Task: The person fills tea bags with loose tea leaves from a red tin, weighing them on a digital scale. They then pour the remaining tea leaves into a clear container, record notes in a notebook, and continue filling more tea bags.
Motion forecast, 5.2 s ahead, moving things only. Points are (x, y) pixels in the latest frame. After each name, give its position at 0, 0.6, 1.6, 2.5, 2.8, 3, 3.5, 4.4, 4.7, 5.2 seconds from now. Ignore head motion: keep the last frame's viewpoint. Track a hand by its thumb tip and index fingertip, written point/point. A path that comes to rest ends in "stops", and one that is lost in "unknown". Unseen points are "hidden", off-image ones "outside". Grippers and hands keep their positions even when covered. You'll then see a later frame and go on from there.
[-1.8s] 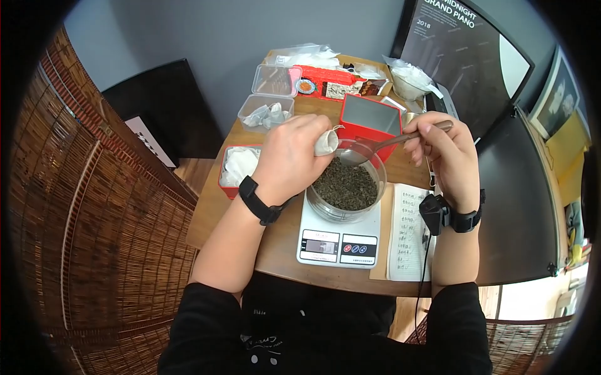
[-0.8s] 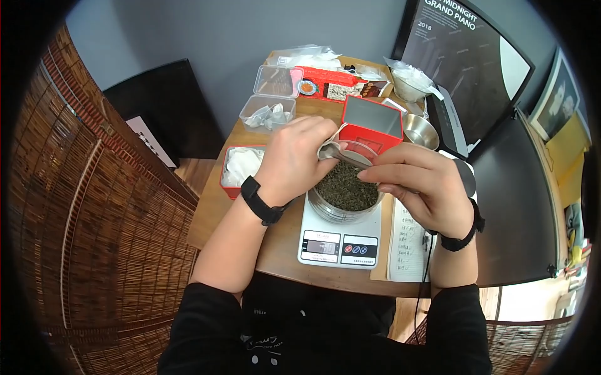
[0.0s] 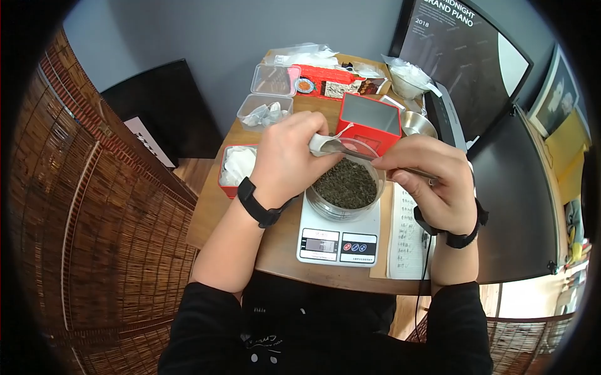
metal spoon: (368, 157) (373, 145) (369, 156) (388, 151) (385, 156) (389, 153) (376, 161) (397, 139) (387, 160) (376, 164)
white drawstring tea bag: (321, 145) (332, 139) (322, 139) (323, 140) (323, 145) (326, 144) (324, 139) (325, 140) (323, 145) (324, 146)
left hand: (342, 148)/(317, 136) (336, 146)/(333, 119) (340, 146)/(326, 136) (329, 143)/(325, 132) (334, 151)/(328, 135) (337, 152)/(330, 137) (340, 145)/(326, 137) (338, 145)/(325, 135) (336, 148)/(329, 136) (337, 153)/(332, 139)
right hand: (392, 175)/(381, 165) (392, 151)/(380, 143) (377, 142)/(368, 153) (414, 162)/(405, 150) (407, 172)/(399, 160) (418, 161)/(407, 154) (384, 145)/(380, 153) (422, 152)/(414, 144) (407, 178)/(401, 166) (396, 191)/(389, 173)

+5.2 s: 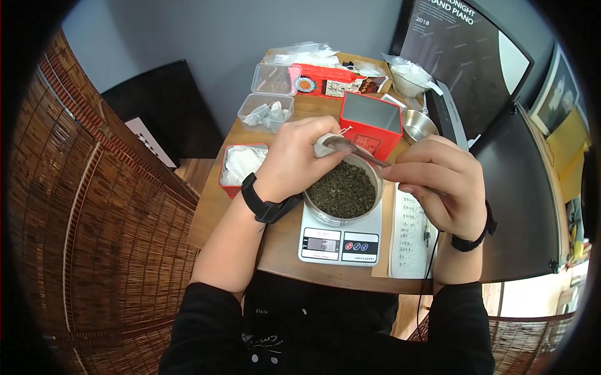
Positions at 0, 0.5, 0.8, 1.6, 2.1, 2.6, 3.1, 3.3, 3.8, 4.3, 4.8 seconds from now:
metal spoon: (377, 163) (398, 163) (362, 168) (381, 152) (373, 160) (401, 148) (368, 149) (366, 146) (380, 136) (397, 128) (379, 135)
white drawstring tea bag: (325, 145) (324, 137) (323, 137) (324, 139) (326, 145) (323, 138) (324, 137) (323, 137) (319, 133) (320, 135) (323, 140)
left hand: (338, 152)/(334, 138) (343, 143)/(326, 134) (342, 142)/(325, 134) (343, 142)/(326, 135) (341, 148)/(332, 137) (340, 142)/(324, 135) (340, 142)/(324, 136) (340, 141)/(324, 134) (334, 136)/(321, 132) (330, 136)/(317, 128) (326, 142)/(323, 126)
right hand: (397, 190)/(391, 172) (415, 158)/(409, 157) (375, 162)/(370, 162) (394, 145)/(389, 146) (400, 179)/(389, 168) (420, 128)/(411, 136) (384, 125)/(373, 138) (384, 121)/(373, 133) (402, 110)/(389, 120) (425, 104)/(408, 113) (401, 128)/(389, 125)

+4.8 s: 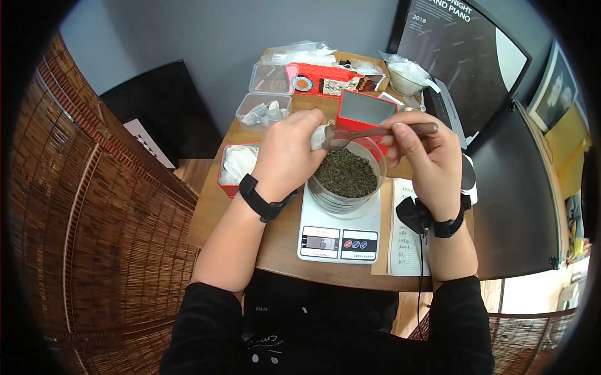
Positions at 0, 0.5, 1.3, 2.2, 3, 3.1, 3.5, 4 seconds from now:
metal spoon: (376, 132) (384, 139) (368, 141) (399, 133) (374, 149) (368, 155) (349, 156) (340, 160)
white drawstring tea bag: (320, 138) (323, 140) (318, 134) (322, 138) (326, 144) (326, 144) (327, 147) (328, 151)
left hand: (323, 140)/(320, 124) (323, 147)/(326, 123) (333, 134)/(317, 127) (323, 140)/(318, 124) (330, 141)/(325, 129) (333, 140)/(324, 130) (339, 142)/(325, 135) (341, 147)/(330, 139)
right hand: (398, 125)/(385, 121) (399, 140)/(393, 134) (379, 129)/(370, 135) (418, 129)/(409, 126) (384, 162)/(379, 146) (379, 166)/(372, 150) (372, 179)/(359, 162) (369, 184)/(351, 170)

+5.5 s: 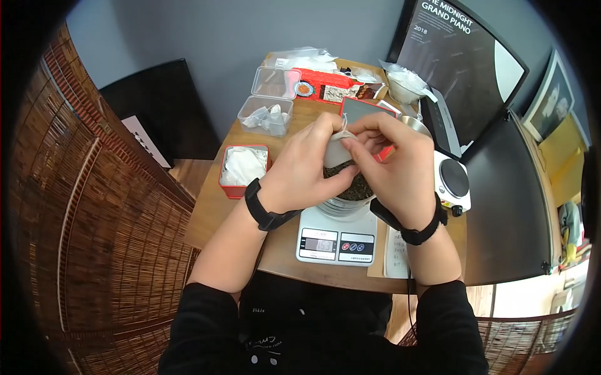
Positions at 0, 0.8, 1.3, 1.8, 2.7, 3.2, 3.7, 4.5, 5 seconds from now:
white drawstring tea bag: (337, 151) (350, 175) (363, 171) (343, 159) (352, 166) (343, 160) (232, 157) (250, 164) hidden
left hand: (349, 161)/(342, 130) (344, 152)/(344, 150) (328, 132)/(326, 133) (357, 166)/(358, 140) (347, 156)/(350, 138) (338, 144)/(338, 135) (230, 132)/(228, 129) (247, 164)/(247, 151) (251, 168)/(253, 164)
right hand: (345, 145)/(355, 130) (345, 164)/(356, 154) (352, 161)/(360, 154) (355, 153)/(358, 143) (355, 156)/(360, 140) (361, 155)/(362, 130) (397, 145)/(396, 117) (406, 157)/(410, 141) (407, 169)/(411, 157)

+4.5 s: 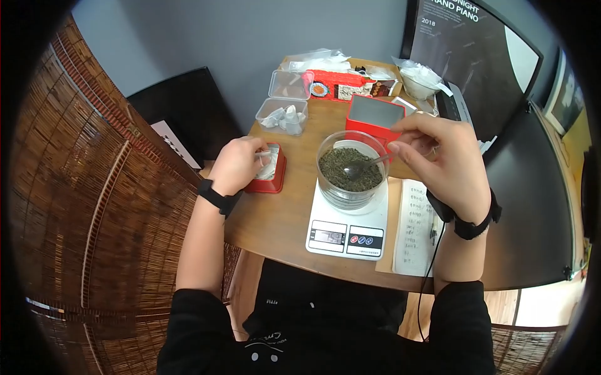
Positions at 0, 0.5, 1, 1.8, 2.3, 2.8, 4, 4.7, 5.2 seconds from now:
white drawstring tea bag: hidden hidden hidden (257, 164) (365, 119) (362, 145) (339, 176) (359, 142) (346, 140)
left hand: (262, 161)/(262, 149) (266, 164)/(268, 161) (258, 170)/(263, 163) (251, 162)/(247, 161) (362, 109)/(356, 104) (352, 136)/(356, 120) (348, 152)/(345, 153) (362, 163)/(367, 143) (351, 150)/(361, 131)
right hand: (397, 146)/(400, 130) (397, 157)/(401, 145) (398, 157)/(404, 149) (407, 156)/(413, 145) (408, 136)/(412, 86) (372, 139)/(373, 119) (360, 205)/(371, 180) (372, 155)/(373, 144) (368, 156)/(367, 139)

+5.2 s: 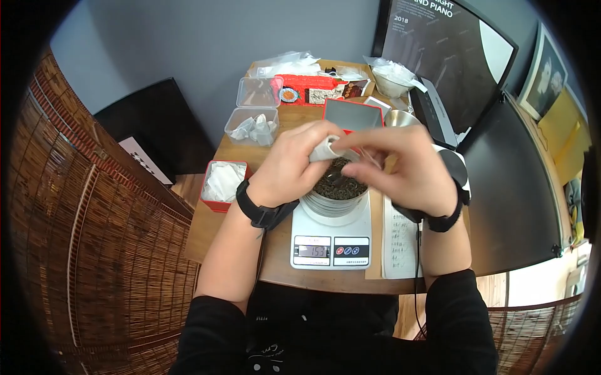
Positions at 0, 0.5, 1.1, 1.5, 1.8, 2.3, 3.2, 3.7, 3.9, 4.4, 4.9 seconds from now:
metal spoon: (338, 175) (364, 165) (366, 140) (356, 154) (360, 139) (375, 130) (355, 144) (352, 141) (355, 137) (374, 126) (360, 135)
white drawstring tea bag: (325, 150) (311, 132) (314, 134) (314, 135) (312, 133) (315, 137) (313, 134) (314, 134) (314, 134) (314, 133) (315, 138)
left hand: (331, 160)/(341, 140) (329, 135)/(314, 123) (331, 137)/(315, 129) (330, 138)/(314, 131) (326, 137)/(313, 129) (321, 141)/(315, 129) (323, 137)/(315, 132) (326, 136)/(314, 132) (326, 135)/(314, 132) (324, 135)/(312, 132) (324, 141)/(317, 131)
right hand: (351, 168)/(350, 149) (374, 155)/(390, 142) (368, 132)/(369, 133) (358, 141)/(355, 149) (376, 120)/(367, 129) (395, 128)/(387, 123) (360, 131)/(356, 140) (364, 120)/(356, 132) (371, 114)/(360, 123) (387, 117)/(378, 123) (384, 135)/(373, 127)

